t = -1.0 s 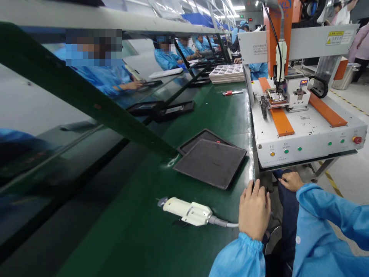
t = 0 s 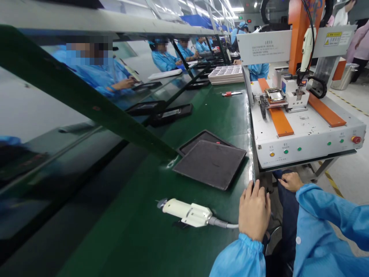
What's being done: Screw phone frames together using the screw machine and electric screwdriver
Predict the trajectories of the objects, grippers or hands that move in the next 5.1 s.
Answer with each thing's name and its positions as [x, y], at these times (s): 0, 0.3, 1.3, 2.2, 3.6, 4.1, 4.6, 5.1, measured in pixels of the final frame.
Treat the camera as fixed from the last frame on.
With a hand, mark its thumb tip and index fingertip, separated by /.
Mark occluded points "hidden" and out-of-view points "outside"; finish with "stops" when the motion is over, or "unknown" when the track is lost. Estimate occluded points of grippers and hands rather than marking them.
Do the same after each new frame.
flat dark gray pad: [210, 164] [210, 164] [210, 164] [210, 164] [210, 164] [210, 164] [197, 149] hidden
phone frame with yellow tab: hidden hidden hidden hidden [327, 107] [327, 105] [323, 104] [270, 225]
left hand: [265, 194]/[265, 190] [265, 194]/[265, 190] [265, 194]/[265, 190] [265, 194]/[265, 190] [263, 192]/[260, 188] [213, 174]/[201, 184] [200, 176]/[196, 179] unknown
right hand: [280, 179]/[283, 182] [279, 180]/[283, 182] [279, 180]/[283, 182] [280, 180]/[283, 182] [326, 114]/[336, 116] [333, 111]/[337, 112] [347, 103]/[345, 108] unknown

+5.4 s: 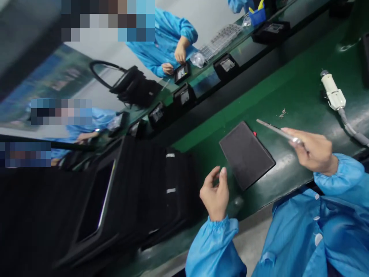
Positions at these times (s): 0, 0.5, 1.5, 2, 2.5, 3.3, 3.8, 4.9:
black rimmed tray: [366, 62] hidden hidden outside [299, 88] [247, 153] [247, 155] [130, 175]
phone frame with yellow tab: [280, 132] [249, 143] [247, 144] [245, 147] [220, 154] [241, 154] [240, 154] [89, 186]
left hand: [229, 169]/[227, 167] [245, 143]/[244, 137] [242, 146]/[241, 139] [244, 145]/[242, 141] [210, 152]/[212, 149] [225, 168]/[228, 178] [251, 154]/[241, 152] [24, 245]/[45, 227]
right hand: [292, 145]/[280, 139] [283, 143]/[276, 137] [266, 146]/[263, 148] outside [289, 151]/[281, 149] [262, 150]/[270, 149] [262, 155]/[266, 155] [245, 175]/[242, 156]

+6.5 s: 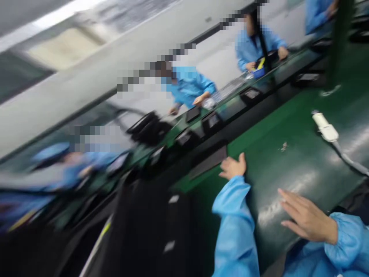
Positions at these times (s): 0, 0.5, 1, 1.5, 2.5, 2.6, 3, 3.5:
flat dark gray pad: [209, 162] hidden hidden hidden [198, 163] stops
black rimmed tray: hidden [308, 79] [308, 79] [308, 79] [308, 100] [319, 119] [334, 164] [332, 168]
phone frame with yellow tab: hidden [305, 78] [305, 78] [305, 78] [299, 97] [305, 111] [322, 150] [327, 151]

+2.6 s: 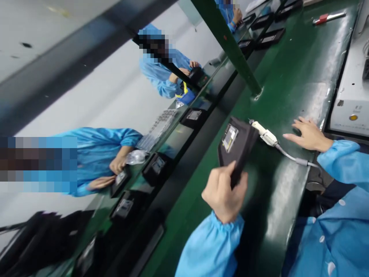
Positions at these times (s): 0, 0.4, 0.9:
black rimmed tray: [238, 148] [275, 184] [285, 176]
phone frame with yellow tab: [229, 138] [264, 170] [274, 161]
left hand: [237, 170]/[236, 161] [296, 214]/[295, 205] [291, 183]/[289, 163]
right hand: [284, 139]/[289, 130] [285, 131]/[288, 129] [307, 156]/[301, 153]

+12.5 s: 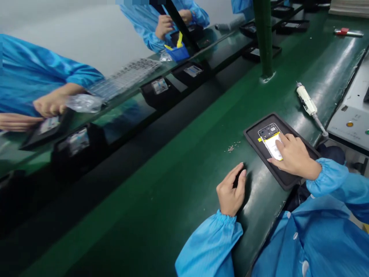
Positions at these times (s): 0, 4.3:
right hand: [272, 155]/[278, 144] [244, 78]/[241, 71]

